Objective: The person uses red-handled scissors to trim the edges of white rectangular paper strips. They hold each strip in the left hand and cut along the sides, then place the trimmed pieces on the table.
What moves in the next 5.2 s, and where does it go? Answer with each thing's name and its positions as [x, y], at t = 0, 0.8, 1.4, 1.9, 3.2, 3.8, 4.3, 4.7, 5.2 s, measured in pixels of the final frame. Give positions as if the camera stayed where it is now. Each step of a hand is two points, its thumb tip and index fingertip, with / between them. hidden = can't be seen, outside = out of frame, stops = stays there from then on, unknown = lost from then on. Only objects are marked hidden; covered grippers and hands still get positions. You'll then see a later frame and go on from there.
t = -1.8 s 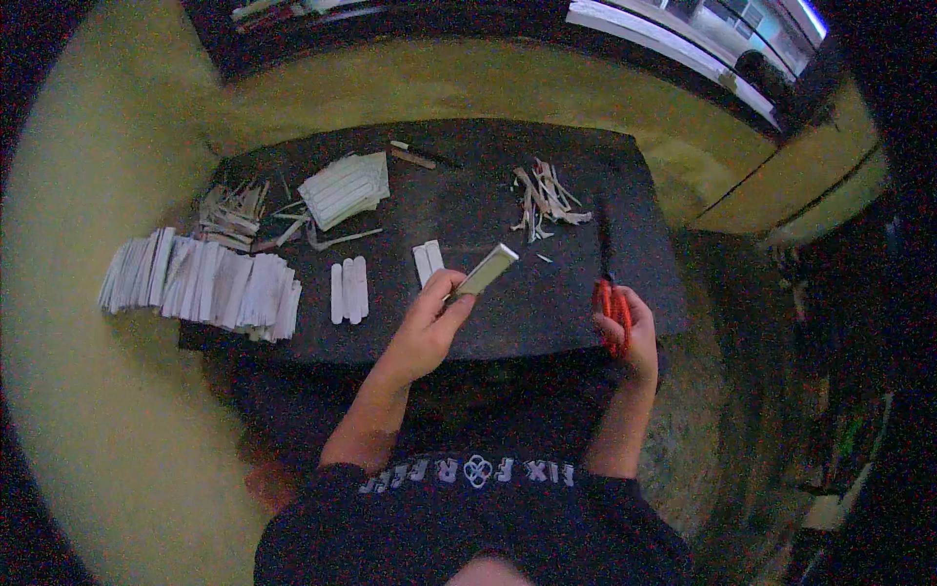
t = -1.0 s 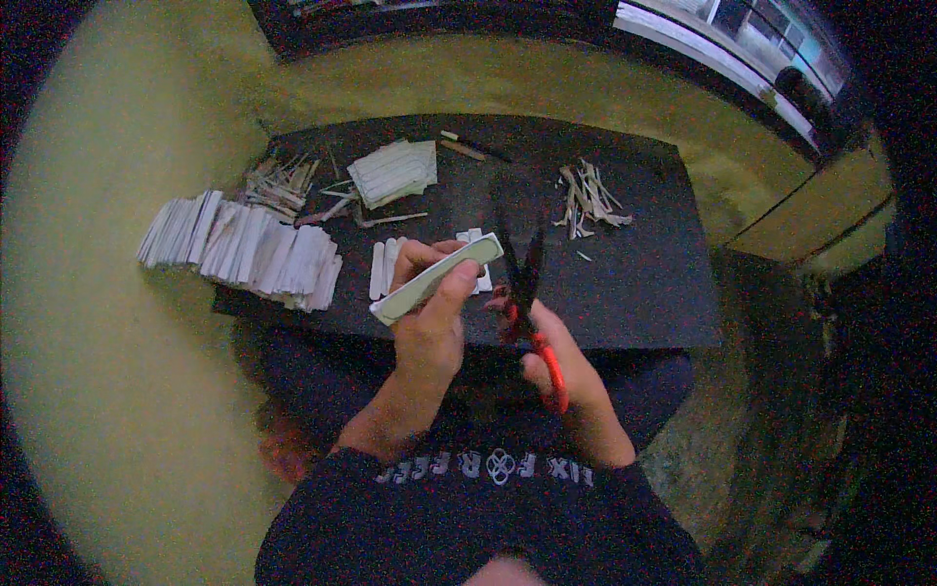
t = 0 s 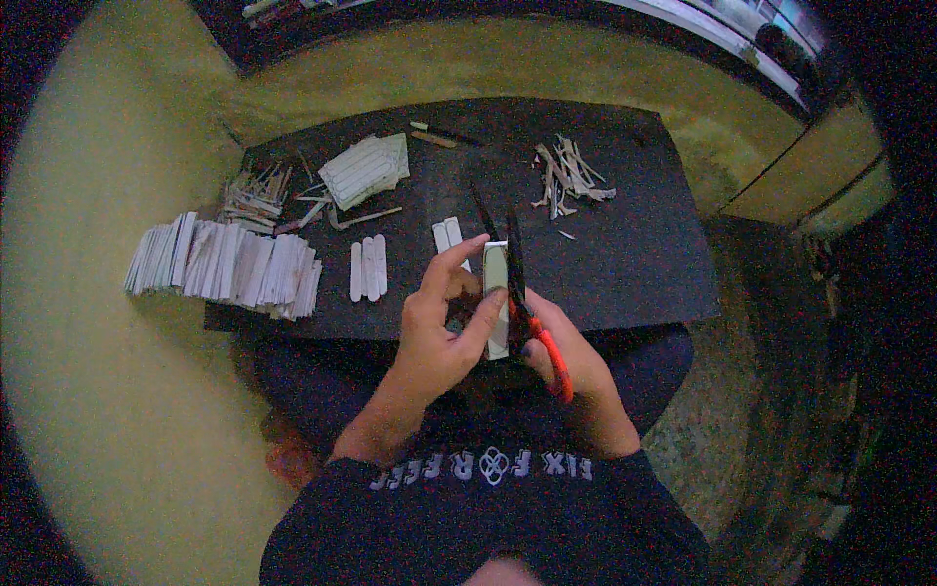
white paper strip with rounded outline: [496, 299] [509, 311] [501, 318] [496, 317] [489, 320] [484, 320] [467, 322] [453, 325] [465, 308]
left hand: [495, 294]/[478, 239] [507, 304]/[481, 254] [499, 309]/[481, 257] [495, 310]/[480, 258] [487, 312]/[480, 267] [488, 314]/[484, 267] [477, 315]/[476, 269] [462, 318]/[470, 276] [499, 299]/[473, 263]
right hand: [504, 353]/[500, 297] [517, 371]/[503, 299] [508, 383]/[506, 308] [514, 383]/[507, 316] [539, 371]/[506, 318] [523, 373]/[507, 315] [514, 379]/[507, 329] [534, 377]/[514, 343] [517, 364]/[514, 329]

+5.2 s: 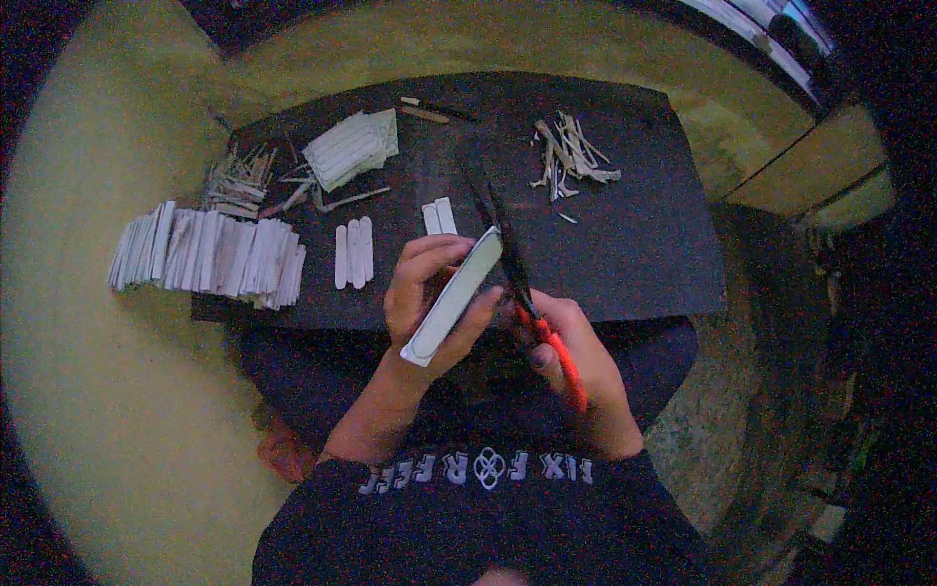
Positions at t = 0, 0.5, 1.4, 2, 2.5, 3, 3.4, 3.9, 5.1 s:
red-handled scissors: [526, 305] [526, 316] [523, 314] [524, 316] [524, 317] [524, 312] [526, 311] [524, 315] [522, 324]
white paper strip with rounded outline: [452, 296] [442, 308] [418, 296] [406, 284] [399, 260] [408, 242] [419, 250] [411, 229] [417, 206]
left hand: [492, 286]/[460, 243] [482, 292]/[458, 263] [462, 295]/[451, 262] [450, 290]/[439, 253] [439, 277]/[431, 252] [443, 247]/[455, 247] [458, 257]/[467, 262] [445, 244]/[452, 246] [434, 233]/[441, 252]
right hand: [513, 362]/[511, 322] [519, 376]/[507, 316] [523, 377]/[515, 332] [542, 374]/[525, 348] [540, 375]/[530, 351] [518, 371]/[507, 332] [521, 372]/[510, 319] [515, 379]/[507, 332] [542, 381]/[527, 358]

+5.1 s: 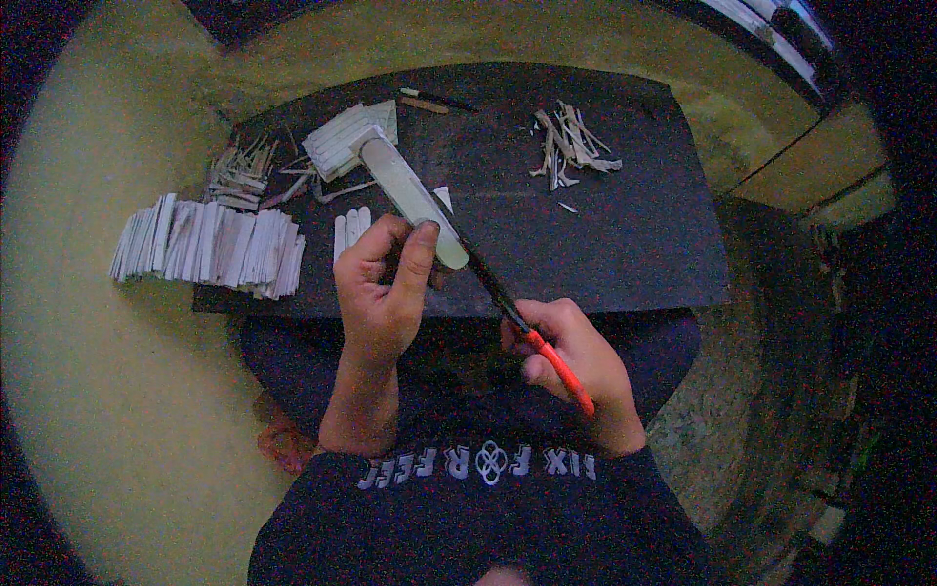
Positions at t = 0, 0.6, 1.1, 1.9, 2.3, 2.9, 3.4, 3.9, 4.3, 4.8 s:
white paper strip with rounded outline: [411, 196] [412, 200] [410, 205] [408, 219] [408, 214] [410, 204] [423, 196] stops
left hand: [428, 223]/[435, 242] [432, 225]/[438, 243] [432, 227]/[437, 237] [447, 237]/[450, 234] [444, 237]/[445, 228] [445, 232]/[446, 233] [448, 224]/[448, 239] [451, 228]/[451, 240] [444, 224]/[444, 241] [443, 219]/[443, 239]
right hand: [534, 373]/[523, 349] [541, 374]/[505, 339] [508, 378]/[497, 322] [498, 360]/[509, 320] [499, 363]/[511, 316] [495, 360]/[518, 320] [509, 361]/[504, 318] [502, 358]/[509, 321] [501, 355]/[504, 325] [497, 356]/[504, 328]

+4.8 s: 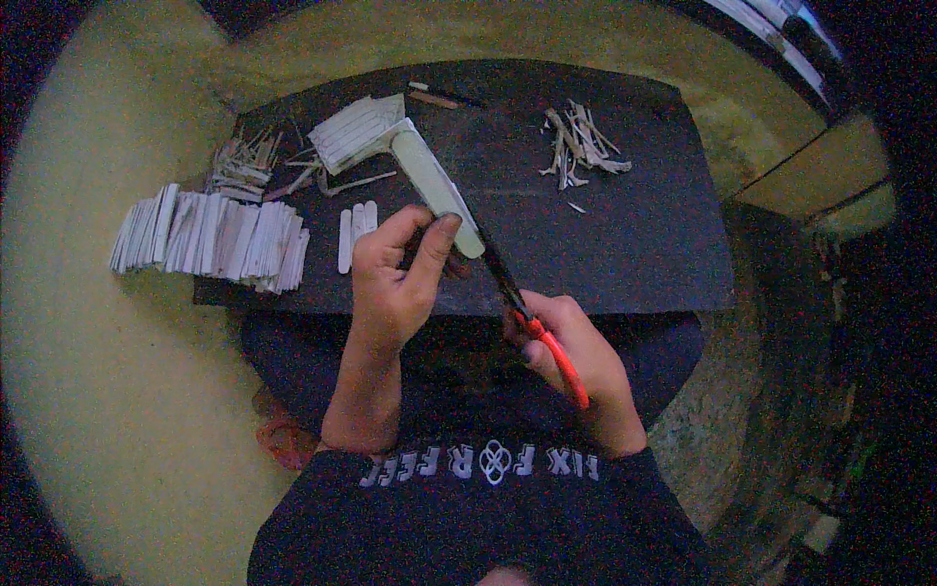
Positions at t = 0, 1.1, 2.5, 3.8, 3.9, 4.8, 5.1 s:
white paper strip with rounded outline: [436, 188] [432, 185] [452, 214] [444, 211] [442, 211] [473, 247] [480, 250]
left hand: [455, 218]/[454, 238] [450, 215]/[451, 236] [448, 216]/[456, 229] [441, 211]/[449, 215] [437, 212]/[449, 217] [451, 215]/[452, 218] [454, 220]/[461, 213]
right hand: [506, 358]/[512, 329] [499, 357]/[516, 333] [528, 361]/[526, 332] [493, 360]/[524, 335] [492, 361]/[523, 336] [496, 367]/[517, 324] [500, 368]/[517, 324]

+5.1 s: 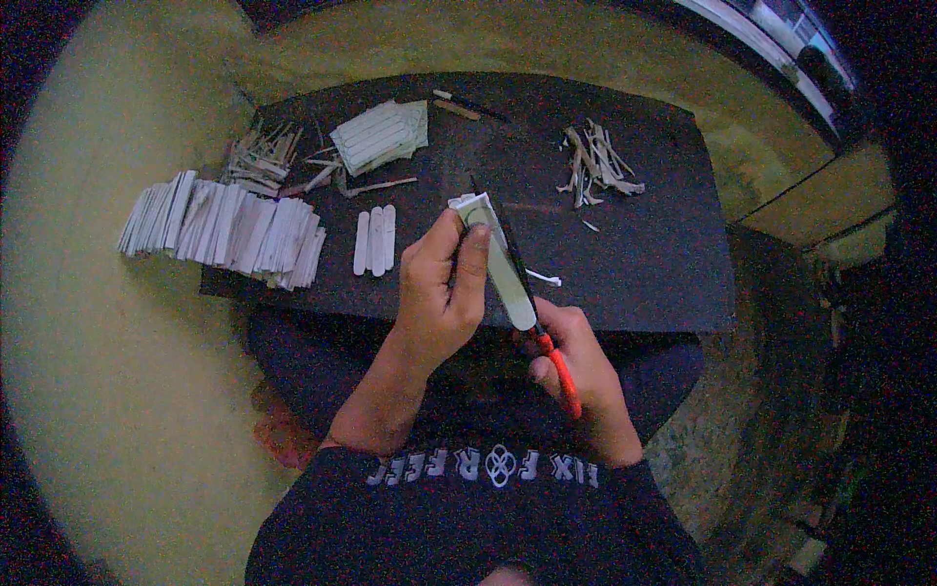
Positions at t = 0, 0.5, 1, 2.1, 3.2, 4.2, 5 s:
white paper strip with rounded outline: [502, 262] [501, 261] [496, 261] [521, 291] [513, 287] [519, 292] [504, 293]
left hand: [480, 232]/[486, 225] [477, 231]/[483, 227] [475, 224]/[478, 232] [513, 258]/[508, 263] [509, 254]/[498, 237] [520, 271]/[497, 231] [507, 267]/[495, 226]
right hand: [513, 377]/[529, 335] [510, 373]/[523, 334] [504, 370]/[528, 338] [534, 377]/[521, 311] [522, 368]/[521, 320] [530, 373]/[523, 301] [528, 369]/[536, 327]

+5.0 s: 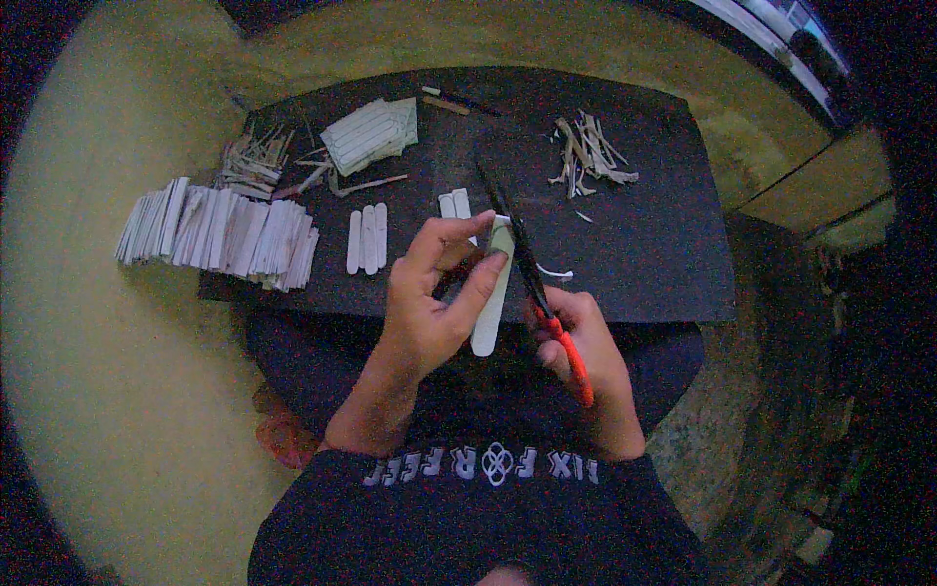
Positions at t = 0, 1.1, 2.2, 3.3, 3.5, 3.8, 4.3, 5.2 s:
white paper strip with rounded outline: [493, 286] [478, 285] [482, 273] [453, 265] [451, 262] [446, 257] [453, 264] [440, 251]
left hand: [497, 259]/[483, 219] [484, 250]/[482, 224] [511, 258]/[495, 225] [489, 266]/[479, 225] [489, 263]/[476, 227] [480, 262]/[466, 229] [484, 266]/[467, 240] [476, 263]/[458, 225]
right hand: [521, 362]/[530, 320] [533, 355]/[549, 330] [520, 343]/[521, 281] [526, 346]/[526, 313] [526, 344]/[528, 318] [530, 346]/[530, 321] [541, 340]/[513, 293] [527, 345]/[527, 323]

